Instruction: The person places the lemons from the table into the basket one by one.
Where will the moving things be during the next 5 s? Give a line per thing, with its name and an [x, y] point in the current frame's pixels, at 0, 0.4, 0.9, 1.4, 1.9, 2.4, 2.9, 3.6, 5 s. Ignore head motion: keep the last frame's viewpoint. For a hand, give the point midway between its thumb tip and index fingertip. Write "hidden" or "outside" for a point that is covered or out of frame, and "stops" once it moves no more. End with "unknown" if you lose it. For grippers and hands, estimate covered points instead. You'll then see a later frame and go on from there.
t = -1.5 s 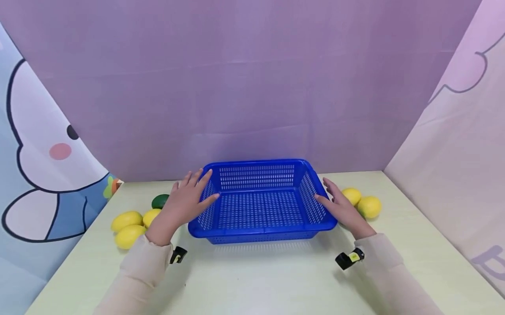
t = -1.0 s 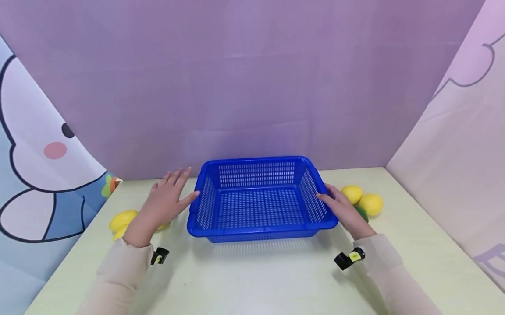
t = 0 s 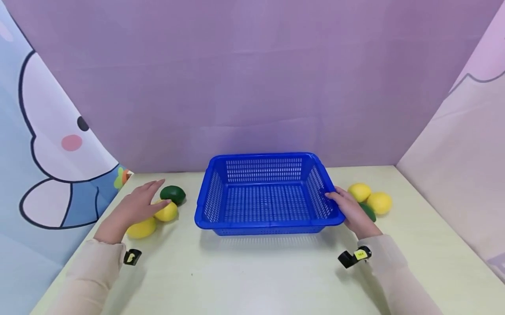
yellow lemon: [166, 211] [166, 211] [165, 210] [166, 211] [167, 210] [167, 210] [168, 211] [166, 213] [168, 198]
left hand: [167, 193] [163, 201] [164, 210] [167, 211] [169, 211] [168, 212] [169, 212] [166, 215] [168, 200]

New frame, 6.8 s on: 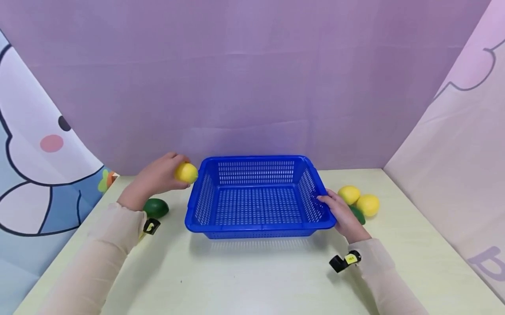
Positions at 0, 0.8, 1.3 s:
yellow lemon: [185, 173] [205, 167] [218, 163]
left hand: [187, 176] [206, 169] [220, 164]

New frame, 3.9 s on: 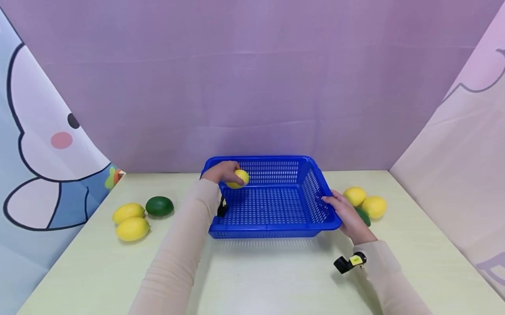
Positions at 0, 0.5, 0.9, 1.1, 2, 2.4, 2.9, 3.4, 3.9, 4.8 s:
left hand: [241, 178] [236, 180] [234, 184] [234, 184] [233, 184] [232, 184] [233, 178] [234, 168] [231, 160] [210, 153]

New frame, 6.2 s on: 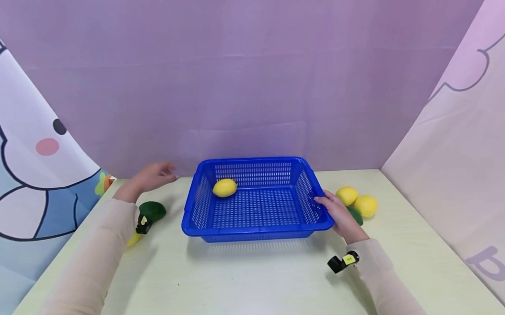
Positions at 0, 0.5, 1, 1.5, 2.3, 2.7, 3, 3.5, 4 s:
left hand: [175, 174] [171, 183] [165, 190] [163, 196] [160, 210] [158, 214] stops

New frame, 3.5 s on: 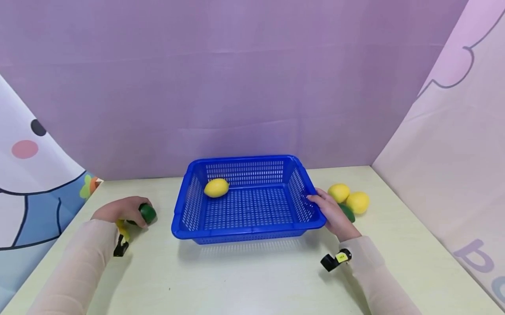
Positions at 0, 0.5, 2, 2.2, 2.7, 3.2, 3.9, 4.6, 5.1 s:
dark green lime: [144, 214] [144, 213] [149, 203] [151, 201] [153, 197] [151, 191] [154, 182] [156, 174] [162, 168]
left hand: [147, 220] [147, 219] [153, 210] [156, 208] [159, 204] [156, 198] [158, 188] [160, 179] [167, 173]

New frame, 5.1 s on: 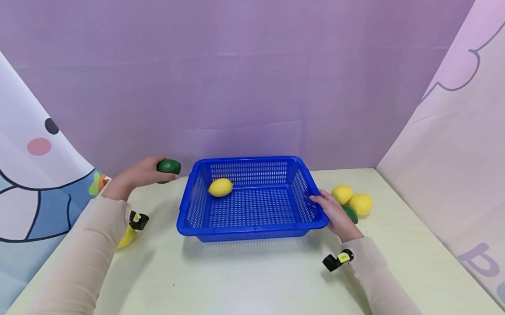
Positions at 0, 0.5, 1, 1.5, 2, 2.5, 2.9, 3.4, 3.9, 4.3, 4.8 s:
dark green lime: [168, 167] [176, 163] [184, 160] [192, 160] [200, 158] [208, 157] [215, 157] [222, 159] [227, 161] [232, 164] [237, 169]
left hand: [173, 172] [181, 166] [188, 163] [196, 164] [204, 163] [213, 161] [218, 162] [225, 163] [231, 166] [236, 168] [240, 173]

